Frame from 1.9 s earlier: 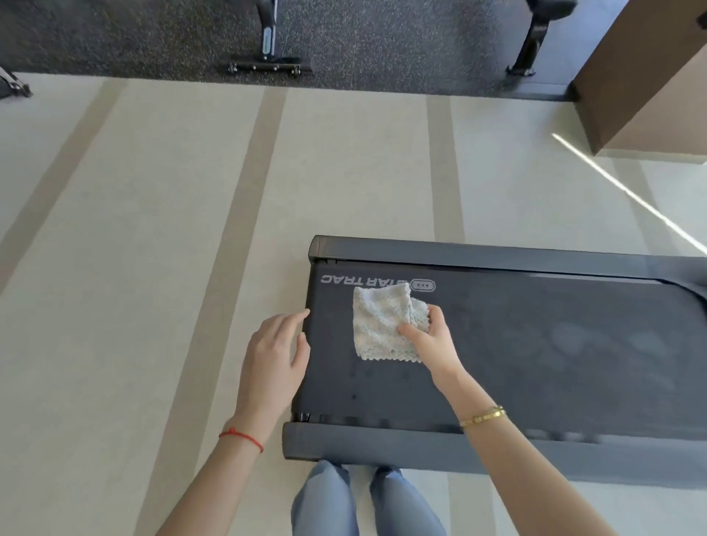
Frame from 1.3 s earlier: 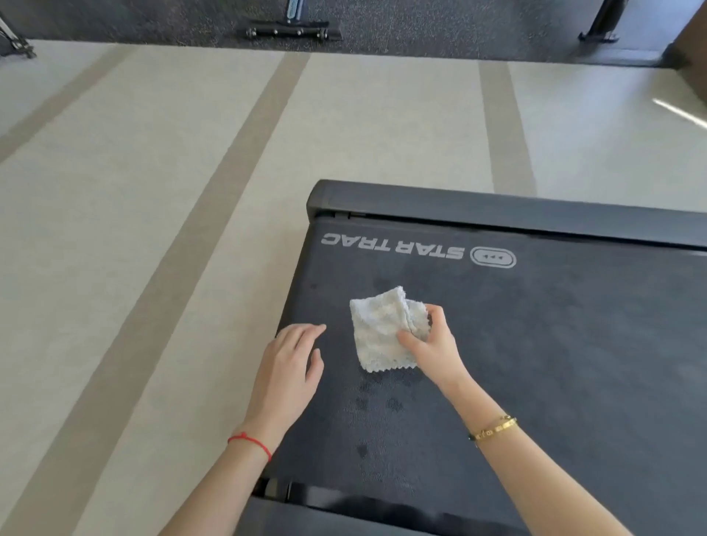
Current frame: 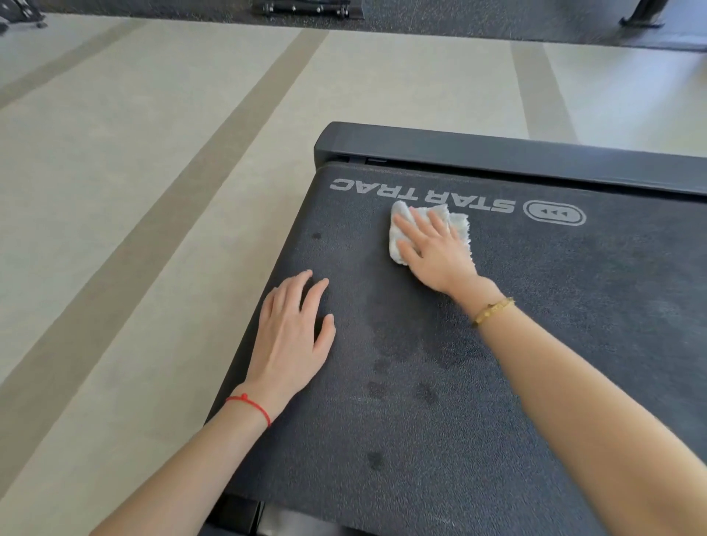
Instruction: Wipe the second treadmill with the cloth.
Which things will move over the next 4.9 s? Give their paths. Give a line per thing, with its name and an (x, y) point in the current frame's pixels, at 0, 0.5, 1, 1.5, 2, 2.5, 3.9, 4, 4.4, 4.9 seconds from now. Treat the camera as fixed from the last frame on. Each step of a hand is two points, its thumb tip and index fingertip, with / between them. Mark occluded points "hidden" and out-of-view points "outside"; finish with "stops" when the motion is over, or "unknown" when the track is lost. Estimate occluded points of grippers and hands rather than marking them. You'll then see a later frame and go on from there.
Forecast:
white folded cloth: (428, 232) (409, 188) (365, 196) (370, 191) (381, 184) (413, 197) (395, 409) (435, 352) (417, 438) (441, 353)
left hand: (325, 315)/(318, 285) (327, 302)/(322, 271) (327, 303)/(322, 273) (327, 302)/(322, 271) (328, 302)/(323, 271) (326, 304)/(322, 273) (326, 307)/(321, 274) (326, 307)/(321, 274) (326, 306)/(322, 273) (343, 281)/(341, 251)
right hand: (405, 240)/(400, 211) (387, 189)/(384, 168) (344, 203)/(333, 183) (349, 194)/(340, 177) (361, 187)/(355, 169) (393, 200)/(386, 181) (389, 437)/(361, 393) (416, 365)/(399, 324) (407, 468)/(379, 420) (427, 370)/(405, 332)

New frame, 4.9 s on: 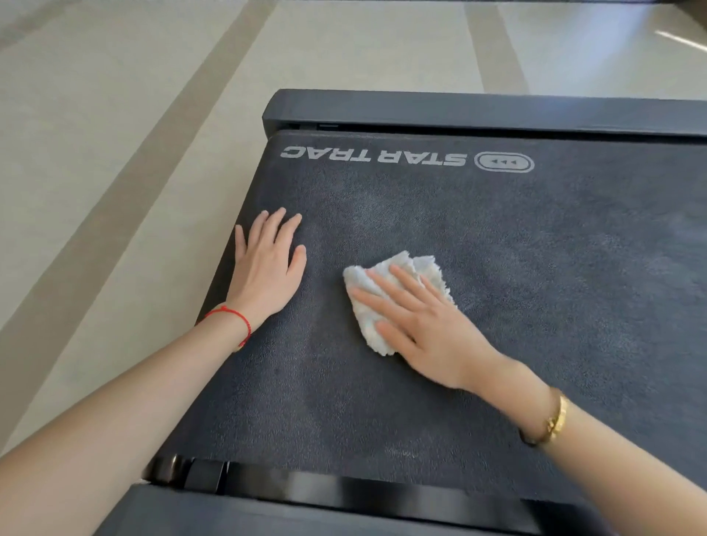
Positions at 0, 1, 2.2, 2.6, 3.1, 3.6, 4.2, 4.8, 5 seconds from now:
white folded cloth: (397, 301) (353, 168) (305, 279) (304, 255) (303, 312) (418, 274) (473, 330) (509, 345) (489, 391)
left hand: (298, 245)/(294, 214) (303, 247)/(297, 217) (236, 353)/(230, 313) (231, 363)/(221, 321) (221, 365)/(216, 323) (285, 331)/(289, 296) (342, 320)/(337, 280) (395, 293)/(389, 250) (415, 285)/(401, 245)
right hand: (383, 318)/(361, 285) (328, 173)/(319, 155) (283, 299)/(260, 269) (279, 269)/(262, 239) (281, 336)/(258, 301) (392, 286)/(383, 252) (440, 343)/(429, 301) (478, 359)/(466, 313) (476, 419)/(449, 371)

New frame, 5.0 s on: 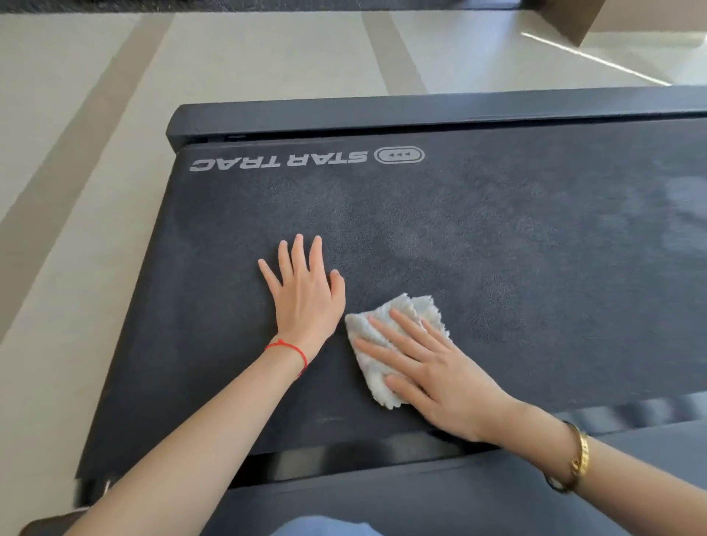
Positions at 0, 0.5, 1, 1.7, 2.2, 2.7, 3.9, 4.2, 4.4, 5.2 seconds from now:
white folded cloth: (395, 347) (399, 236) (410, 183) (326, 160) (403, 154) (424, 194) (447, 318) (470, 289) (470, 265) (473, 342)
right hand: (388, 373)/(361, 337) (380, 252)/(362, 226) (394, 192)/(383, 171) (309, 169)/(296, 151) (389, 158)/(378, 144) (409, 202)/(393, 184) (436, 343)/(407, 310) (463, 305)/(439, 276) (451, 281)/(431, 252) (458, 367)/(430, 333)

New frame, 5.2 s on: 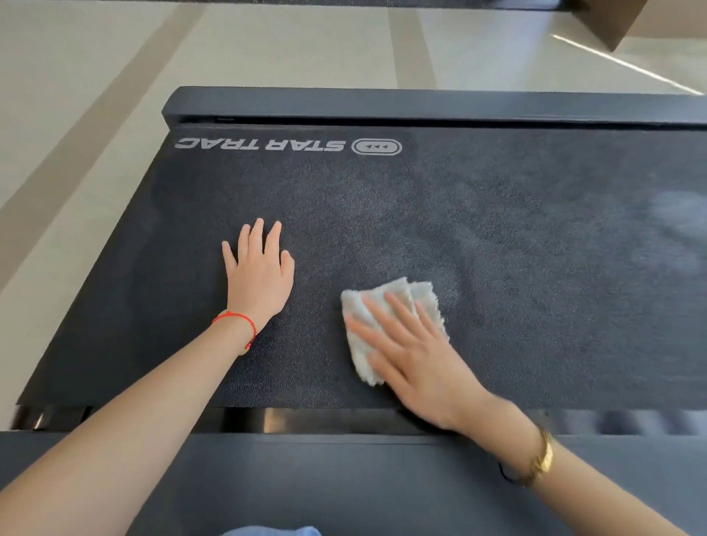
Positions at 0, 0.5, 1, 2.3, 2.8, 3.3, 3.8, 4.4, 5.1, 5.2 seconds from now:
white folded cloth: (393, 328) (470, 294) (501, 243) (460, 174) (446, 146) (429, 164) (420, 149) (468, 188) (492, 307) (498, 310)
left hand: (282, 250)/(273, 221) (367, 251)/(363, 218) (401, 243)/(389, 212) (401, 244)/(389, 215) (404, 241)/(390, 214) (405, 242)/(389, 215) (406, 241)/(389, 215) (401, 242)/(389, 216) stops
right hand: (374, 350)/(354, 315) (444, 304)/(435, 268) (483, 253)/(471, 223) (441, 182)/(430, 162) (429, 152)/(420, 136) (418, 173)/(402, 154) (404, 154)/(391, 138) (453, 197)/(437, 178) (487, 329)/(458, 300) (498, 328)/(469, 299)

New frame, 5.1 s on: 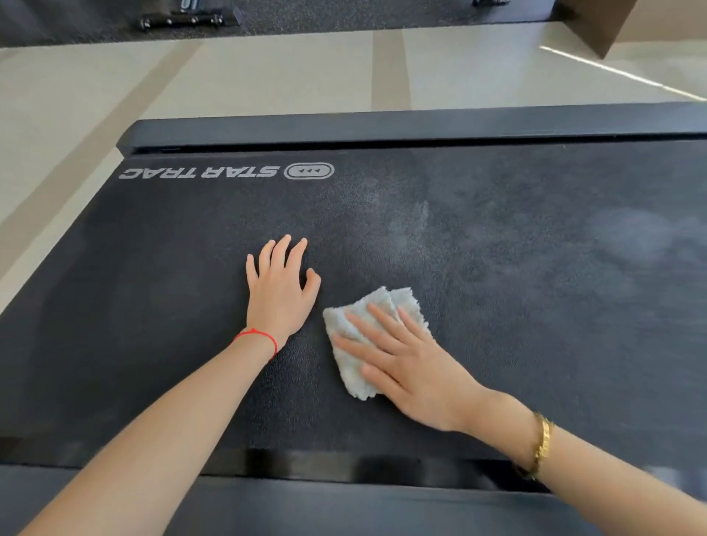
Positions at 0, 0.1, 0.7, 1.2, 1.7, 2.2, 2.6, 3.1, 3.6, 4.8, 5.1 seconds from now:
white folded cloth: (374, 339) (381, 343) (397, 373) (401, 332) (417, 271) (453, 187) (450, 172) (451, 175) (444, 258) (435, 399) (515, 300)
left hand: (307, 271)/(299, 242) (307, 272)/(300, 243) (309, 274)/(300, 243) (312, 278)/(298, 246) (337, 266)/(307, 246) (369, 262)/(357, 228) (371, 258)/(358, 229) (370, 258)/(357, 229) (369, 262)/(356, 232) (372, 276)/(358, 242) (373, 274)/(358, 242)
right hand: (365, 363)/(339, 331) (379, 363)/(353, 330) (393, 400)/(365, 361) (383, 356)/(363, 318) (397, 284)/(385, 253) (430, 195)/(425, 174) (434, 179)/(429, 158) (437, 184)/(427, 164) (428, 274)/(410, 245) (428, 432)/(399, 389) (492, 313)/(479, 279)

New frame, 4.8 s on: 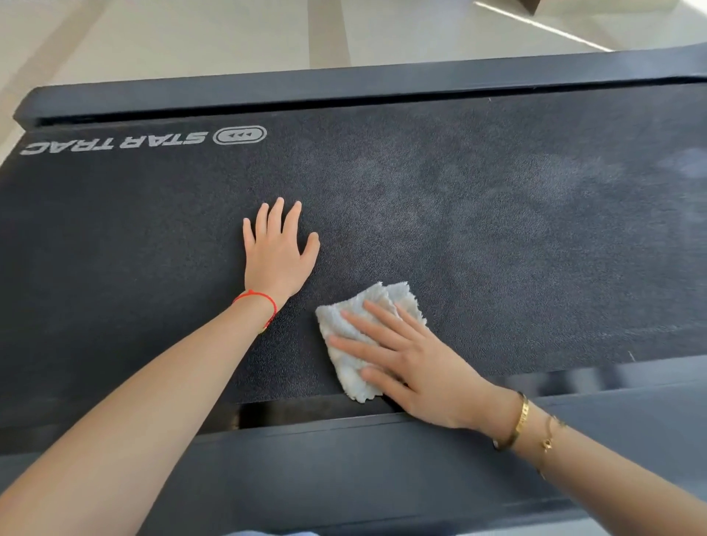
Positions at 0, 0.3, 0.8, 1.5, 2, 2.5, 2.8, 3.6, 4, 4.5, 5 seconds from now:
white folded cloth: (370, 337) (442, 242) (433, 307) (483, 213) (476, 172) (435, 154) (433, 108) (479, 205) (496, 209) (514, 222) (508, 286)
left hand: (310, 233)/(293, 202) (311, 232)/(293, 202) (340, 228)/(323, 194) (402, 217)/(384, 188) (402, 216)/(385, 186) (402, 215)/(383, 190) (402, 215)/(384, 190) (400, 217)/(385, 189) (403, 226)/(387, 198) (410, 238)/(392, 209) (409, 240)/(392, 211)
right hand: (364, 366)/(336, 333) (422, 257)/(410, 226) (425, 328)/(405, 291) (470, 225)/(455, 196) (467, 184)/(449, 160) (426, 168)/(407, 147) (416, 117)/(405, 100) (473, 220)/(446, 201) (483, 223)/(458, 202) (503, 237)/(481, 212) (509, 306)/(478, 279)

